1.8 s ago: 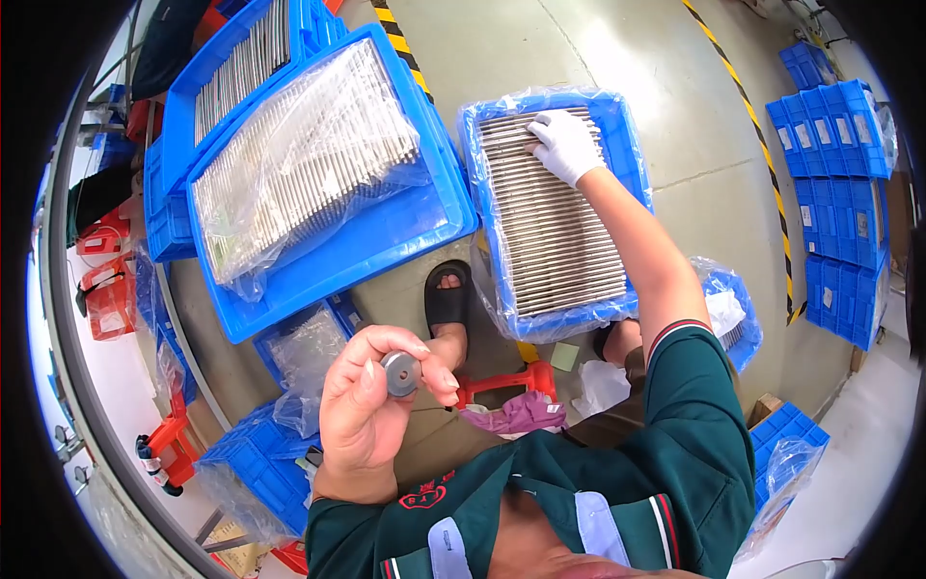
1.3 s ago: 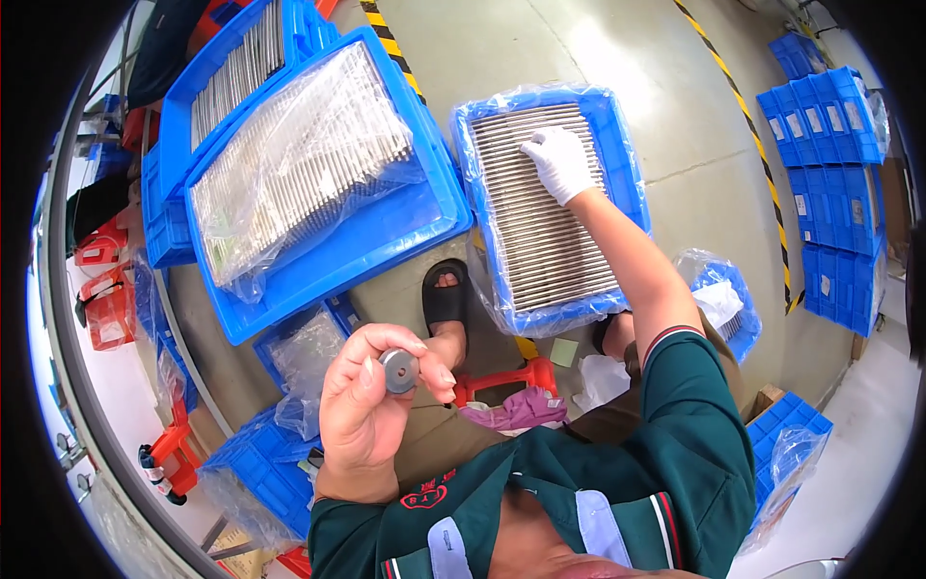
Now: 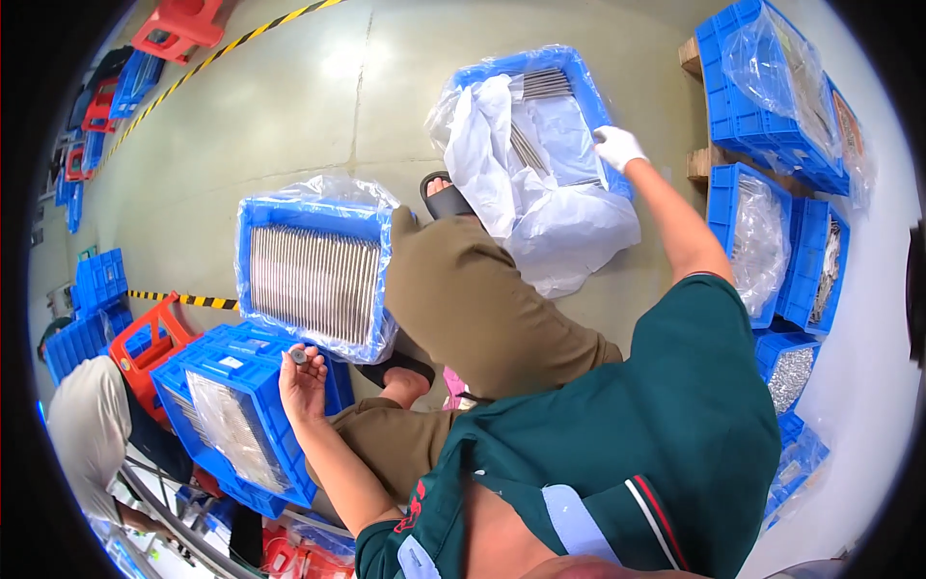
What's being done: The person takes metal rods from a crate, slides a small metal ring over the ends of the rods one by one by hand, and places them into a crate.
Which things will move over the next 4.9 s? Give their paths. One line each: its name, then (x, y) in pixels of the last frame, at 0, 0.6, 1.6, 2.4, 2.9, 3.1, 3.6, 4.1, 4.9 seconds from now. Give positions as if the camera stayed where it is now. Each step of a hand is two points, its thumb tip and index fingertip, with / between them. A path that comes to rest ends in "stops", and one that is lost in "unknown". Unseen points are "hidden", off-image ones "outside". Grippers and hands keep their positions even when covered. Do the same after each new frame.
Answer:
small metal ring: (298, 353) (306, 373) (303, 365) (252, 375) (256, 430) (250, 432) hidden hidden hidden
bunch of metal rods: (527, 149) (520, 152) (542, 142) (293, 395) (320, 435) (316, 439) (296, 406) (304, 416) (238, 321)
left hand: (281, 354)/(298, 346) (290, 371)/(305, 367) (287, 366)/(303, 359) (238, 386)/(244, 368) (243, 436)/(253, 415) (237, 441)/(244, 417) (254, 429)/(270, 423) (284, 426)/(291, 422) (298, 356)/(323, 362)
right hand: (593, 145)/(594, 132) (530, 157)/(532, 154) (543, 170)/(547, 182) (352, 387)/(367, 385) (366, 431)/(379, 417) (350, 430)/(368, 419) (323, 396)/(349, 384) (341, 394)/(353, 382) (260, 320)/(267, 325)

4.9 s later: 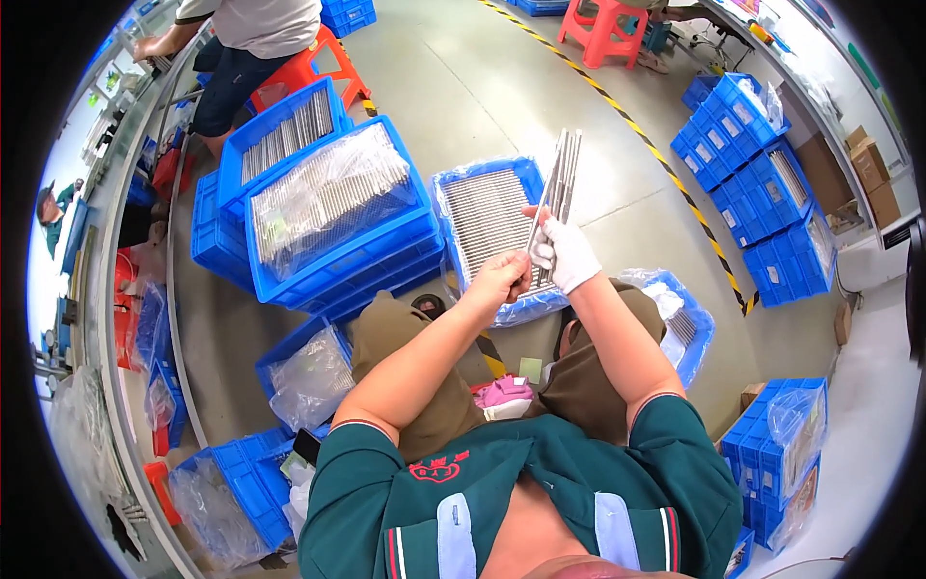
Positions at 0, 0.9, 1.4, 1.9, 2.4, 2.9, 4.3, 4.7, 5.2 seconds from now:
bunch of metal rods: (556, 195) (570, 194) (536, 241) (476, 312) (521, 214) (529, 206) (498, 241) (497, 237) (491, 258)
left hand: (525, 252)/(523, 275) (488, 209)/(534, 204) (484, 211)/(482, 233) (477, 236)/(463, 250) (416, 199)/(434, 219) (430, 214)/(441, 206) (435, 226)/(437, 226) (423, 221)/(425, 224) (431, 230)/(437, 229)
right hand: (541, 211)/(528, 216) (525, 204)/(532, 196) (615, 188)/(594, 201) (491, 328)/(481, 344) (536, 244)/(537, 256) (544, 240)/(544, 244) (526, 257)/(540, 255) (525, 259)/(533, 262) (521, 277)/(522, 283)

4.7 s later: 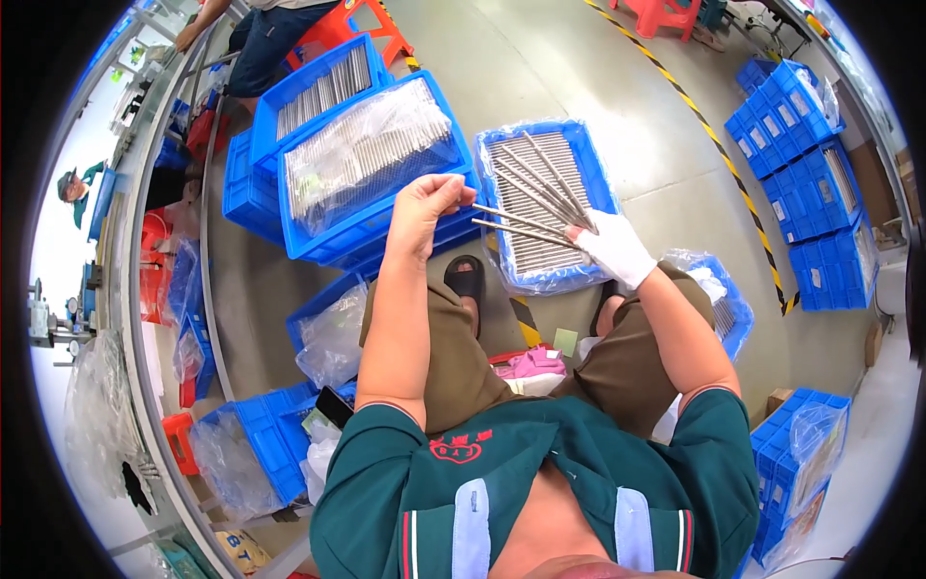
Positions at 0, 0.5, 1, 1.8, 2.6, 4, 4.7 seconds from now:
bunch of metal rods: (541, 203) (533, 225) (525, 233) (526, 248) (523, 261) (518, 244) (541, 150)
left hand: (463, 181)/(465, 184) (471, 191)/(477, 190) (458, 193)/(462, 192) (463, 199)/(464, 197) (463, 191)/(467, 194) (451, 176)/(477, 181) (440, 192)/(461, 194)
right hand: (570, 229)/(577, 232) (564, 247)/(564, 254) (556, 254)/(561, 267) (555, 260)/(565, 279) (552, 276)/(565, 289) (549, 274)/(565, 256) (564, 164)/(575, 156)

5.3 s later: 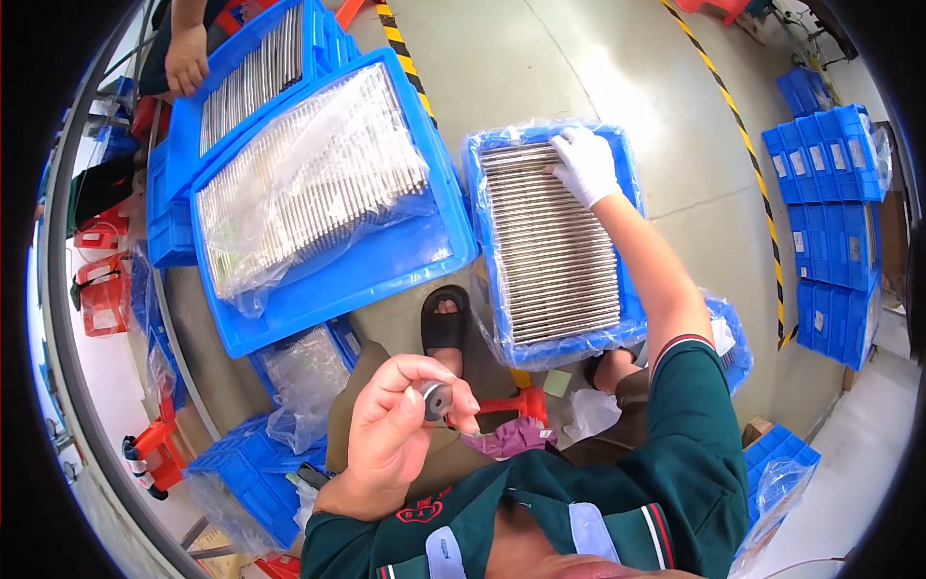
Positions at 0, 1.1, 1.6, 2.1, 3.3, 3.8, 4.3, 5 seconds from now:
small metal ring: (435, 400) (431, 408) (476, 363) (501, 311) (444, 306) (468, 314) (484, 317) (504, 325)
bunch of metal rods: hidden hidden hidden (676, 361) (669, 355) (675, 374) (671, 406) (703, 396)
left hand: (406, 395)/(445, 375) (405, 400)/(441, 384) (454, 350)/(488, 345) (499, 286)/(511, 310) (442, 282)/(451, 304) (468, 291)/(476, 311) (483, 297)/(492, 313) (503, 305)/(515, 314)
right hand: (548, 165)/(557, 147) (539, 152)/(534, 149) (708, 315)/(710, 311) (674, 437)/(678, 436) (669, 354)/(665, 355) (659, 372)/(657, 379) (671, 413)/(671, 409) (686, 404)/(680, 409)

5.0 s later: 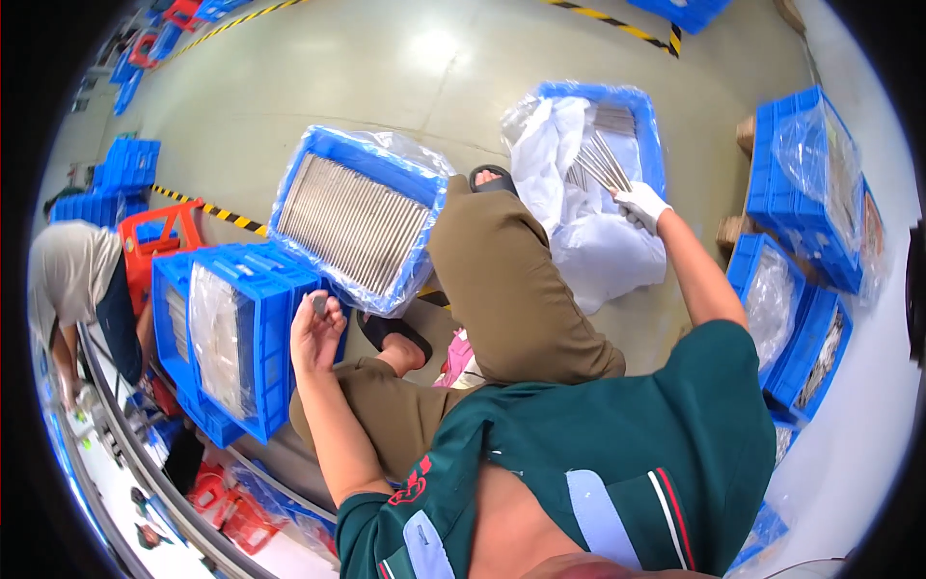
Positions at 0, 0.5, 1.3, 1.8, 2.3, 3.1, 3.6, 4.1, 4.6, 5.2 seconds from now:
bunch of metal rods: (608, 171) (329, 185) (286, 308) (282, 313) (290, 344) (271, 286) (306, 159) (270, 242) (280, 263) (332, 326)
left hand: (303, 297)/(322, 293) (306, 292)/(312, 284) (259, 314)/(283, 314) (244, 330)/(264, 318) (244, 335)/(263, 331) (351, 299)/(325, 301) (275, 287)/(299, 280) (283, 262)/(303, 243) (298, 256)/(322, 257) (284, 311)/(295, 319)
right hand: (608, 193)/(614, 202) (378, 210)/(389, 208) (318, 303)/(327, 298) (319, 299)/(335, 301) (330, 327)/(351, 333) (278, 245)/(289, 274) (287, 133)/(284, 144) (233, 277)/(231, 256) (215, 280)/(235, 275) (349, 276)/(346, 301)

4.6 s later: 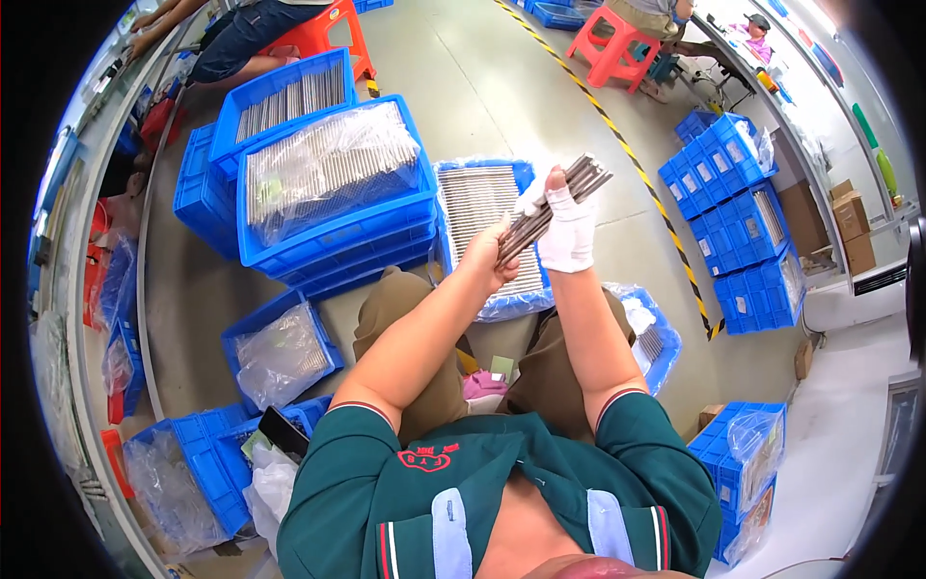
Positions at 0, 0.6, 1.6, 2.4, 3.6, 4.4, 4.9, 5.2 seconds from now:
bunch of metal rods: (551, 210) (476, 271) (518, 209) (505, 213) (497, 222) (492, 232) (494, 234) (489, 240)
left hand: (501, 210)/(516, 231) (436, 217)/(425, 231) (439, 220)/(445, 215) (428, 202)/(444, 202) (446, 223)/(444, 219) (438, 218)/(439, 217) (426, 200)/(426, 204) (438, 214)/(438, 214)
right hand: (561, 168)/(555, 181) (529, 262)/(500, 270) (532, 240)/(532, 250) (525, 251)/(526, 251) (516, 255)/(519, 252) (519, 263)/(522, 258) stops

